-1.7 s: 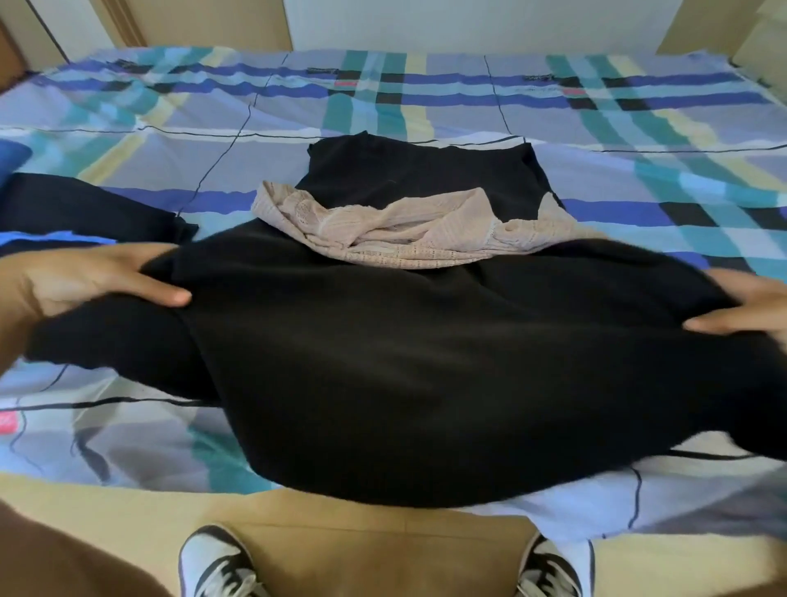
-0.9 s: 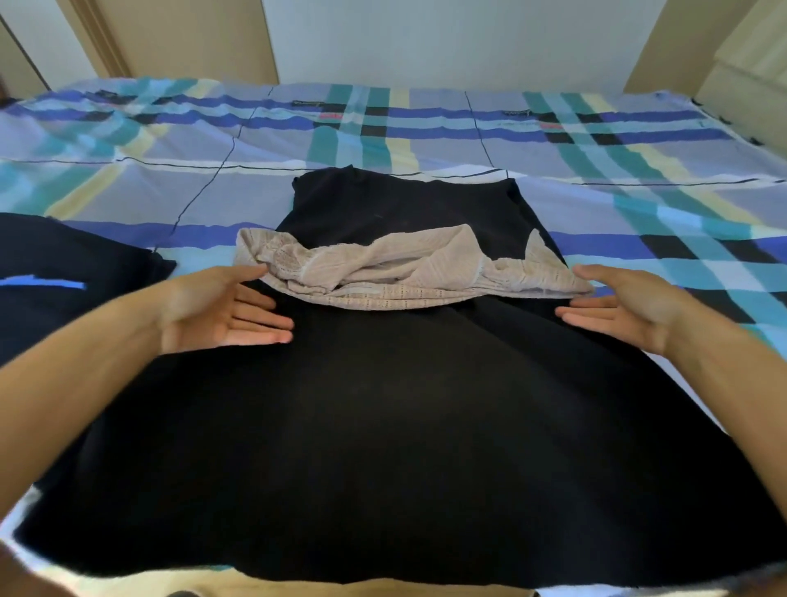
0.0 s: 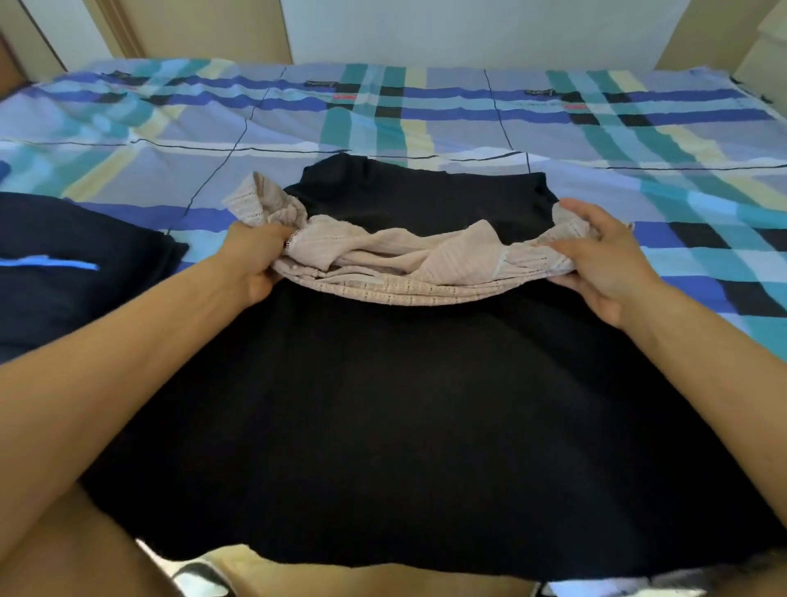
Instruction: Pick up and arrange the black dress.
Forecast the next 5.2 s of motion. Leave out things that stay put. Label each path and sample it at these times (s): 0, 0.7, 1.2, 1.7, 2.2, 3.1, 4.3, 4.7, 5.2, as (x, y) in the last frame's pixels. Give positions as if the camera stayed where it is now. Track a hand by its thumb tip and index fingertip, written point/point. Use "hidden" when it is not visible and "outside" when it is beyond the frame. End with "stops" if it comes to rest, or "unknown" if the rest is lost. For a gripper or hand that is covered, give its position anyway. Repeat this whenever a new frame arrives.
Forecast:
black dress with beige collar: (412, 363) (415, 377) (412, 335) (430, 301) (420, 309) (424, 250) (434, 288) (427, 296) (419, 303)
left hand: (300, 236)/(292, 222) (246, 438)/(240, 392) (304, 205)/(315, 226) (319, 180)/(317, 182) (240, 199)/(236, 199) (294, 83)/(287, 75) (287, 231)/(258, 255) (219, 266)/(206, 288) (400, 260)/(391, 214)
right hand: (540, 244)/(555, 199) (590, 485)/(593, 411) (545, 250)/(567, 248) (548, 196)/(570, 181) (560, 214)/(552, 208) (552, 90)/(574, 75) (585, 260)/(609, 260) (639, 280)/(657, 287) (609, 245)/(668, 242)

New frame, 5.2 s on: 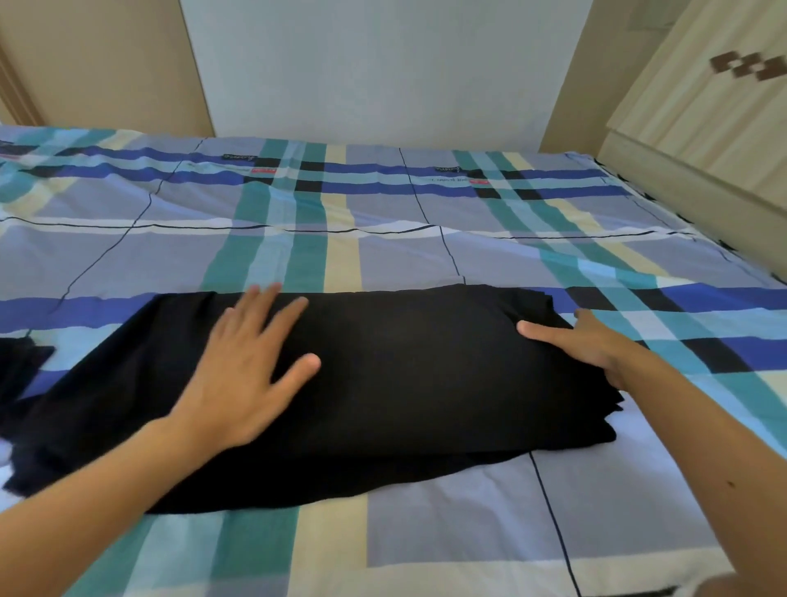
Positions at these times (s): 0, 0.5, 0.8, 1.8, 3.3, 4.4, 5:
black dress with beige collar: (344, 388) (328, 373) (328, 388) (226, 397) (255, 395) (258, 404) (155, 433)
left hand: (312, 357)/(302, 304) (392, 460)/(407, 403) (275, 282)/(322, 313) (156, 323)/(135, 259) (253, 365)/(237, 321) (225, 315)/(261, 342) (159, 336)/(155, 306)
right hand: (518, 321)/(568, 311) (532, 334)/(543, 306) (396, 227)/(414, 148) (279, 343)/(307, 323) (314, 347)/(354, 336) (191, 309)/(265, 281) (144, 348)/(152, 321)

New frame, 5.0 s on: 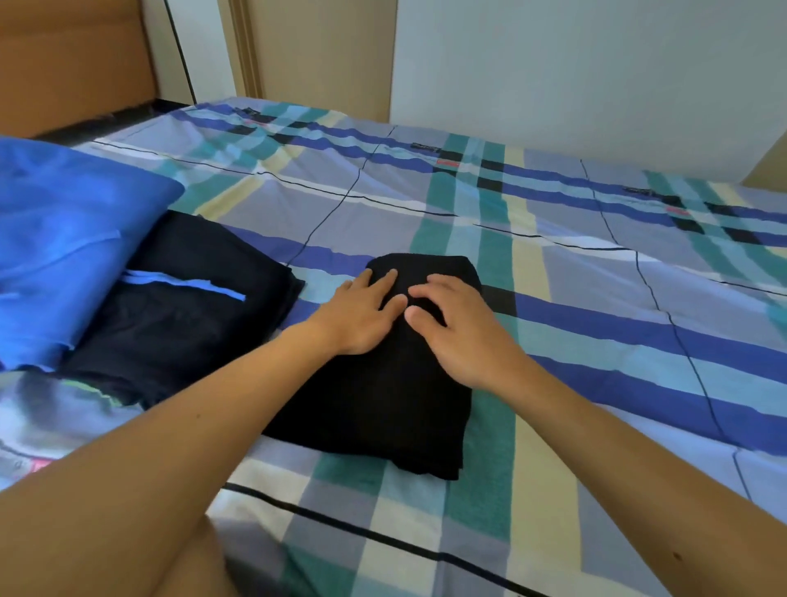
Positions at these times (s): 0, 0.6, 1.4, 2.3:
black dress with beige collar: (387, 375) (388, 366) (100, 78) (81, 247)
left hand: (404, 296)/(393, 269) (408, 315)/(376, 328) outside (43, 189)/(41, 153)
right hand: (411, 304)/(408, 283) (425, 344)/(467, 301) outside (70, 238)/(144, 184)

